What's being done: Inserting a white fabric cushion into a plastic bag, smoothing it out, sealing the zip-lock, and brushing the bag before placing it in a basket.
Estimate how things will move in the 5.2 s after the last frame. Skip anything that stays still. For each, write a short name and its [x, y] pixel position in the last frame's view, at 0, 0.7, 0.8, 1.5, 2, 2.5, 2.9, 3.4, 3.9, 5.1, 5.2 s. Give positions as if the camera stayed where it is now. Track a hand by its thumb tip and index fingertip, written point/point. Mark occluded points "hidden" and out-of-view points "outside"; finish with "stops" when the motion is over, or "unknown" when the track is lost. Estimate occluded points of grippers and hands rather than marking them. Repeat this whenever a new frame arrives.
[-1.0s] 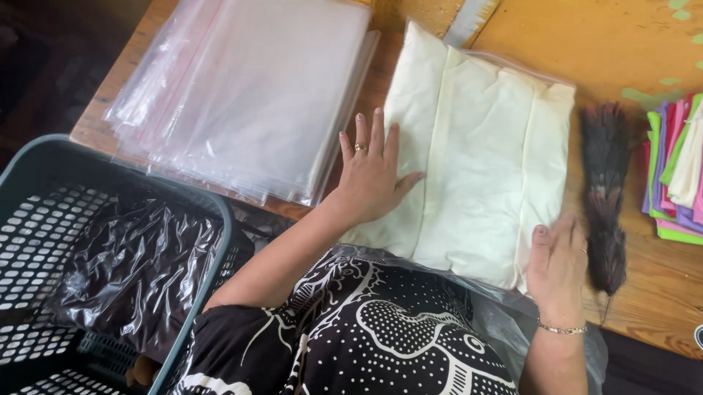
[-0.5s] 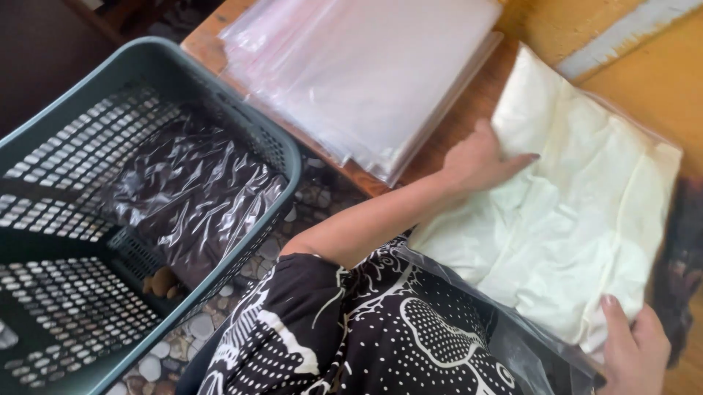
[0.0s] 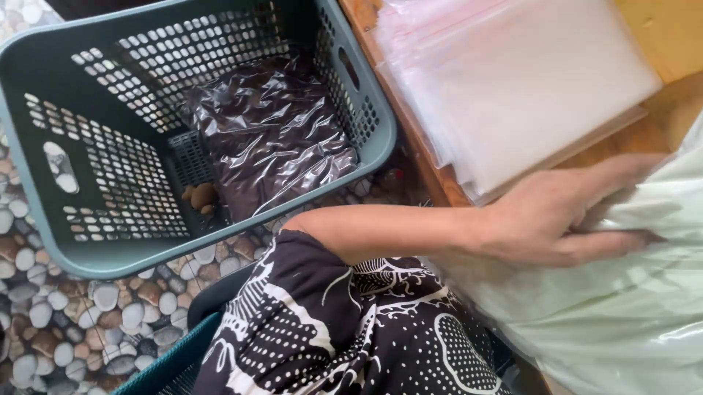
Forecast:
white cushion in clear plastic bag: [626, 302] [324, 60] [274, 57] [282, 133] [282, 124] [288, 105] stops
dark feather duster: outside outside outside outside outside outside outside outside outside [616, 310] [606, 315]
left hand: [636, 244]/[665, 161] [164, 28]/outside [138, 43]/outside [208, 96]/[198, 108] [313, 112]/[280, 70] [355, 153]/[340, 105] [349, 151]/[338, 109] [469, 142]/[490, 77] [625, 322]/[639, 299] outside outside
right hand: [642, 331]/[653, 307] [448, 108]/[473, 56] [397, 102]/[425, 44] [367, 169]/[357, 149] [366, 189]/[357, 169] [361, 174]/[363, 158] [361, 210]/[358, 175] [699, 382]/outside outside [582, 374]/[586, 347] [583, 379]/[591, 355]

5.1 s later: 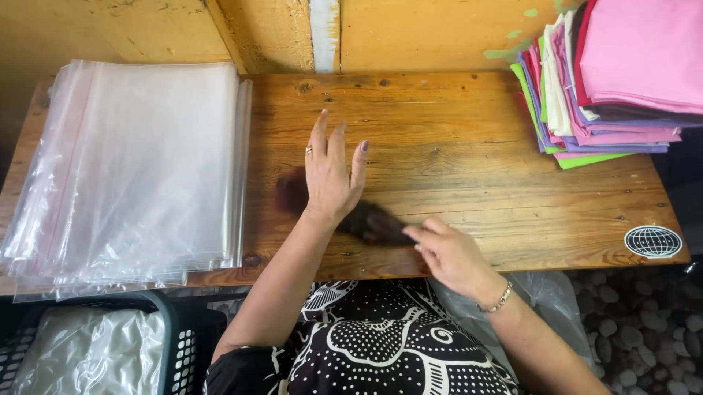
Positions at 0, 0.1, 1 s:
dark feather duster: [357, 217] [353, 231] [520, 150]
folded pink fabric: [648, 53] [648, 53] [668, 43]
left hand: [364, 145]/[344, 124] [358, 148]/[343, 126] [470, 161]/[464, 151]
right hand: [421, 247]/[402, 233] [421, 252]/[404, 236] [605, 77]/[608, 77]

